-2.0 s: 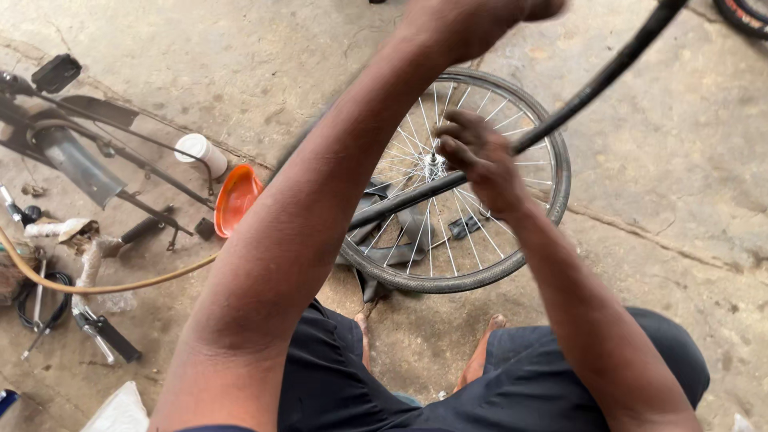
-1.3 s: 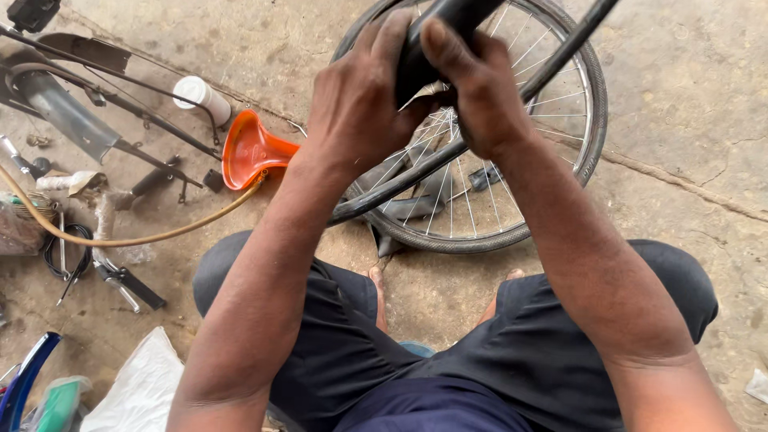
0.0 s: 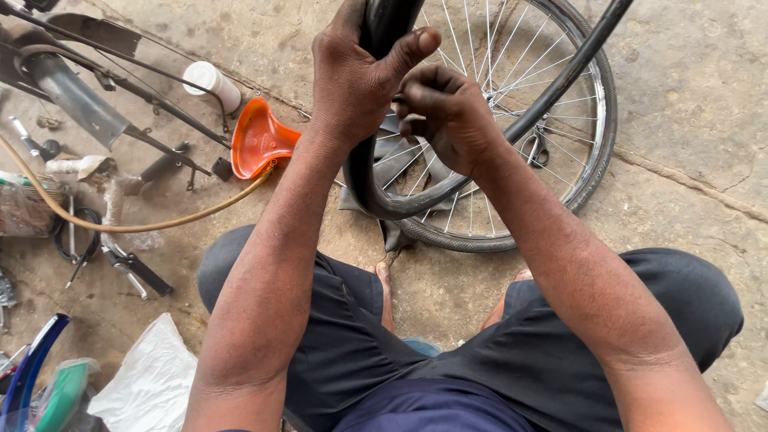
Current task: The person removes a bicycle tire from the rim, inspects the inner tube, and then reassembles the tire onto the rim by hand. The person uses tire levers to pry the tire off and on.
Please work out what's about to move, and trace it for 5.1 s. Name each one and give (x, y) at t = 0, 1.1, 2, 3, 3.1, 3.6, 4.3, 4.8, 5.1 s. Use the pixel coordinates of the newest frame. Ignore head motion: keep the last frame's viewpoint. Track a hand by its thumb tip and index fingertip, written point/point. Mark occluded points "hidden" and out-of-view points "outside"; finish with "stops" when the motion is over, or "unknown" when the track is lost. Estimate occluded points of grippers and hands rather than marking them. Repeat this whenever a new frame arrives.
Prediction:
black inner tube: (480, 168) (515, 133) hidden (503, 231) (511, 230) (468, 222) (470, 228) (448, 238) (482, 236)
small valve pin: hidden hidden (588, 66) (593, 265) (593, 263) (595, 256) stops
left hand: (433, 43)/(394, 27) (439, 59)/(393, 42) unknown
right hand: (413, 86)/(406, 89) (410, 89)/(401, 98) (609, 54)/(603, 77) (596, 270)/(600, 265) (585, 240)/(588, 237) (484, 204)/(480, 188) (532, 208)/(529, 198) (482, 237)/(476, 224) (491, 233)/(485, 225)

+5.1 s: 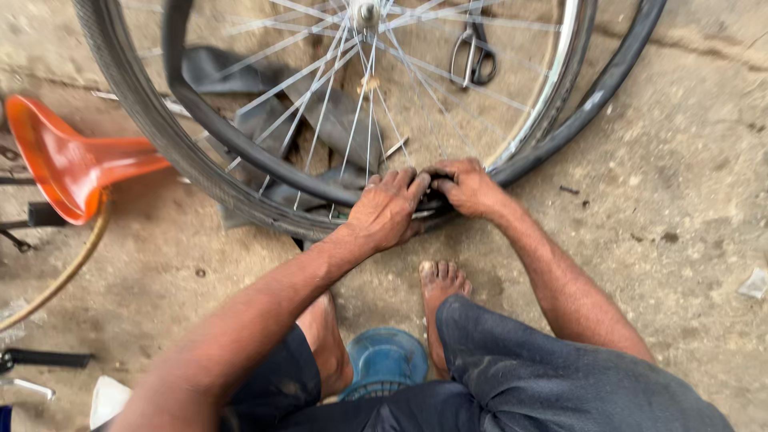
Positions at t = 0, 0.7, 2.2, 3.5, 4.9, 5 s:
black inner tube: (426, 192) (418, 201) (422, 102) (413, 166) (422, 172) (425, 173)
left hand: (415, 225)/(424, 181) (410, 211)/(410, 199) (385, 134)/(371, 115) (390, 139)/(402, 150) (404, 152)/(415, 158) (404, 153)/(414, 161)
right hand: (437, 185)/(428, 174) (429, 212)/(425, 200) (439, 132)/(439, 128) (433, 178)/(444, 188) (447, 178)/(461, 173) (447, 177)/(461, 169)

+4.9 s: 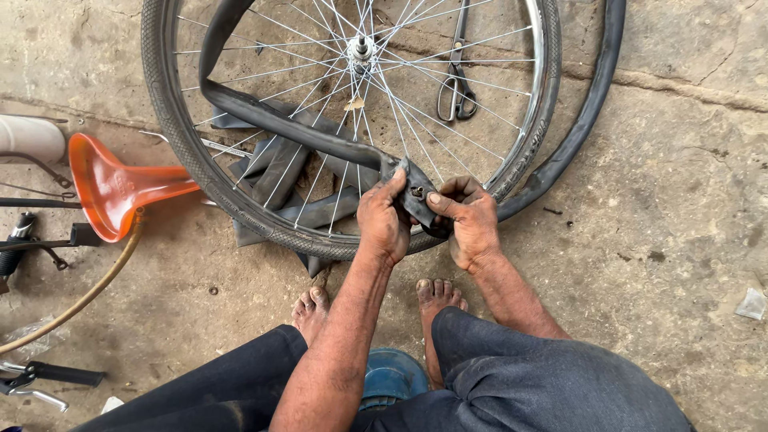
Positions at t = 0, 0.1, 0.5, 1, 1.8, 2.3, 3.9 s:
black inner tube: (414, 192) (417, 193) (419, 189) (410, 173) (324, 158) (310, 170) (444, 182)
spoked bicycle wheel with tire: (361, 49) (361, 49) (361, 49) (361, 49) (368, 50) (346, 51) (362, 48)
left hand: (397, 173)/(407, 179) (397, 175)/(406, 181) (402, 174)/(411, 183) (402, 161)/(410, 179) (227, 147)/(196, 123) (276, 175)/(262, 133) (323, 190)/(331, 183)
right hand: (436, 197)/(448, 192) (436, 196)/(448, 189) (435, 192)/(439, 181) (422, 189)/(419, 173) (344, 165)/(342, 149) (336, 176)/(336, 164) (669, 8)/outside

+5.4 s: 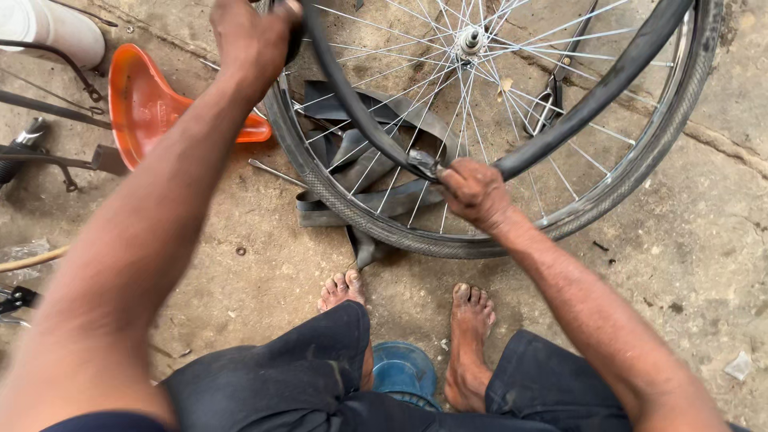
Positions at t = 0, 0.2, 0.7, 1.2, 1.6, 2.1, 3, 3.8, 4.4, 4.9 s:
black inner tube: (426, 166) (404, 172) (371, 194) (471, 181) (491, 179) (482, 212) (482, 215) (472, 220) (473, 213) (485, 213)
spoked bicycle wheel with tire: (470, 42) (470, 42) (476, 48) (493, 25) (494, 32) (486, 57) (485, 57) (481, 67) (482, 48) (480, 44)
flat grey rubber strip: (360, 156) (360, 156) (360, 156) (360, 156) (360, 156) (360, 156) (360, 156) (360, 156) (369, 149) (300, 161)
green-handled screwdriver: (278, 175) (278, 175) (278, 175) (278, 175) (278, 175) (278, 175) (278, 175) (278, 175) (278, 175) (246, 191)
left hand: (289, 9)/(268, 9) (318, 195)/(311, 160) (357, 232)/(366, 214) (351, 203)/(384, 184) (357, 204)/(371, 195) (357, 215)/(362, 214) (350, 222)/(365, 211) (368, 227)/(373, 221) (363, 217)/(370, 206) (378, 237)/(380, 216)
right hand: (439, 177)/(447, 179) (406, 190)/(416, 187) (383, 208)/(386, 194) (403, 216)/(389, 202) (414, 224)/(397, 216) (409, 239)/(400, 229) (415, 248)/(406, 235) (401, 256)/(394, 225) (382, 282)/(372, 262) (308, 272)/(310, 268)

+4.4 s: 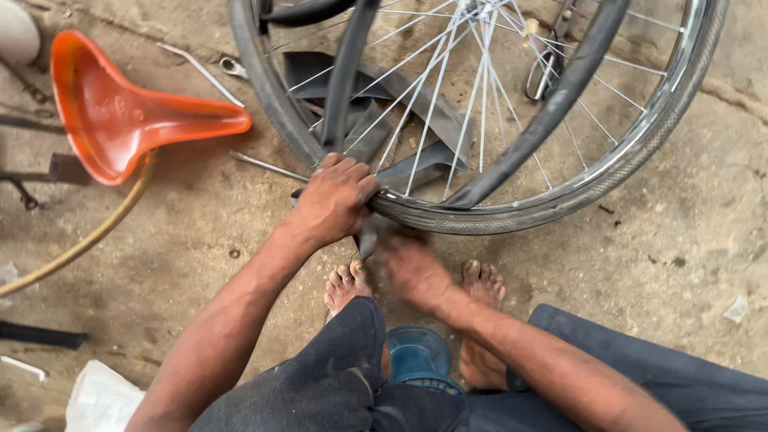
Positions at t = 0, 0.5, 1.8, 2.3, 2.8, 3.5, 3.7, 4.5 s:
spoked bicycle wheel with tire: (480, 5) (477, 0) (475, 22) (475, 21) (475, 31) (471, 38) (473, 35) (466, 49)
flat grey rubber strip: (374, 134) (292, 153) (270, 154) stops
green-handled screwdriver: (274, 169) (233, 190) (204, 237) stops
left hand: (363, 205)/(369, 193) (381, 224)/(381, 203) (374, 218)/(385, 201) (389, 224)/(392, 202) (389, 228)/(395, 201) (379, 217)/(380, 212) stops
right hand: (389, 269)/(376, 250) (308, 267)/(310, 262) (395, 200)/(405, 197) (388, 198)/(407, 194) (390, 201)/(405, 197) (392, 237)/(396, 211) (399, 232)/(395, 211) (396, 239)/(397, 223)

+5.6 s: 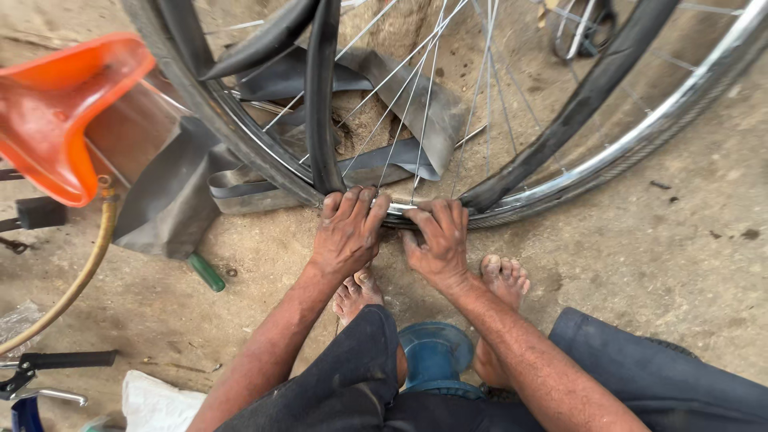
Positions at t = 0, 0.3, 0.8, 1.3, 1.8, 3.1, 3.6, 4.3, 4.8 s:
black inner tube: (498, 184) (504, 177) (495, 184) (495, 183) (556, 137) (567, 113) (567, 113) (615, 54) (580, 79)
spoked bicycle wheel with tire: (462, 4) outside outside outside outside outside outside outside outside
flat grey rubber strip: (240, 174) (240, 174) (240, 174) (240, 174) (240, 174) (241, 201) (114, 294) (22, 411) (70, 370)
left hand: (371, 219)/(380, 194) (375, 213)/(379, 185) (378, 221)/(387, 187) (380, 225)/(381, 188) (408, 196)/(396, 153) (247, 203)/(230, 188) outside (157, 302)/(111, 290) (380, 196)/(372, 155)
right hand: (407, 231)/(408, 209) (409, 225)/(420, 193) (526, 170)/(548, 163) (670, 197)/(706, 182) (401, 208)/(405, 185) (304, 266)/(310, 254) (276, 288)/(261, 267) (434, 166)/(451, 108) (420, 158)/(420, 125)

